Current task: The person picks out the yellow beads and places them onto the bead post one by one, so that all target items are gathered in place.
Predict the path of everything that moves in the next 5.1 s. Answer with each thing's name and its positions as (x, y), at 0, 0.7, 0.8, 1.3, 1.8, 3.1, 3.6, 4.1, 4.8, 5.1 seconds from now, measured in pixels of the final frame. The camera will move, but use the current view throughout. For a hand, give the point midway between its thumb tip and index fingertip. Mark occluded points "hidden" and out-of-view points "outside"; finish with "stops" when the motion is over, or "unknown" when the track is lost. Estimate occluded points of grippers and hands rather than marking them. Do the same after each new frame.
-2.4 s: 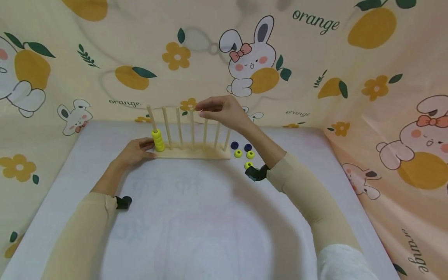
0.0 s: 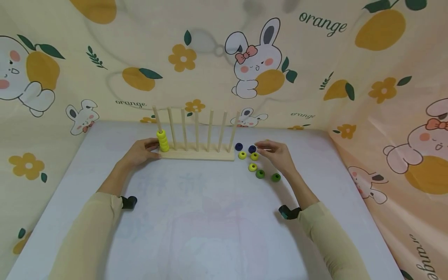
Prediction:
yellow bead: (254, 156) (254, 156) (254, 156) (254, 157) (254, 156) (257, 131) (252, 117) (249, 108) (233, 101) (225, 97)
right hand: (261, 147) (261, 154) (260, 155) (257, 157) (258, 156) (261, 130) (256, 117) (252, 108) (238, 101) (229, 98)

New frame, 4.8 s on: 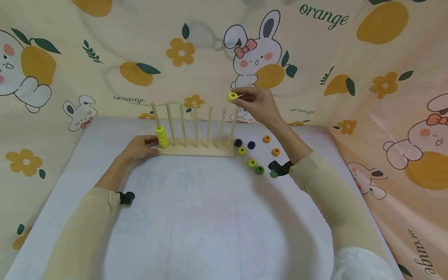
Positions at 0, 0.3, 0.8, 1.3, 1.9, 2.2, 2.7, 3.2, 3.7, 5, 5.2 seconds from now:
yellow bead: (232, 96) (224, 93) (209, 95) (193, 94) (175, 95) (169, 95) (157, 97) (151, 100) (152, 104) (159, 126) (159, 126)
right hand: (237, 97) (228, 94) (213, 95) (197, 95) (180, 95) (173, 95) (162, 99) (156, 101) (157, 103) (184, 94) (194, 96)

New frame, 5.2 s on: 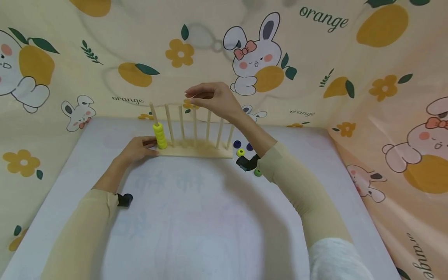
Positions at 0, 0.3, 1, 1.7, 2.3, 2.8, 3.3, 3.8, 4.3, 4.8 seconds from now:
yellow bead: (250, 166) (250, 166) (250, 166) (250, 166) (250, 166) (250, 166) (250, 166) (249, 166) (251, 162) (251, 154)
right hand: (193, 98) (207, 101) (234, 113) (253, 128) (260, 145) (261, 157) (257, 164) (253, 166) (254, 162) (255, 154)

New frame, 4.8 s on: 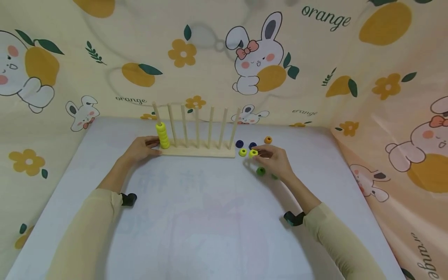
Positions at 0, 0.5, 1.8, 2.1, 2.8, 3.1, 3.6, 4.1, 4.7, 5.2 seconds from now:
yellow bead: (253, 153) (253, 144) (250, 107) (242, 102) (221, 96) (210, 95) (189, 94) (173, 94) (158, 97) (153, 100)
right hand: (257, 154) (257, 144) (253, 108) (245, 102) (225, 97) (213, 96) (193, 95) (176, 95) (161, 98) (157, 101)

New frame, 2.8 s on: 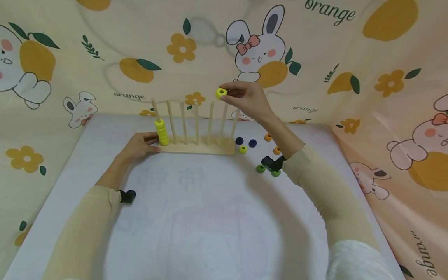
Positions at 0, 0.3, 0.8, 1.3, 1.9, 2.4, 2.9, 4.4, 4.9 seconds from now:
yellow bead: (221, 93) (210, 91) (189, 91) (172, 91) (157, 94) (152, 96) (152, 100) (158, 119) (158, 119)
right hand: (225, 94) (213, 93) (193, 91) (175, 92) (160, 94) (156, 97) (157, 101) (195, 88) (216, 93)

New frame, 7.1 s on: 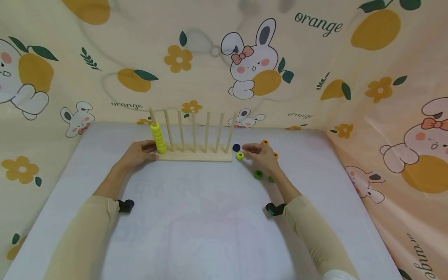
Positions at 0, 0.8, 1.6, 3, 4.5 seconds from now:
yellow bead: (240, 156) (240, 156) (240, 156) (245, 122) (217, 96)
right hand: (248, 150) (245, 155) (243, 156) (248, 122) (218, 96)

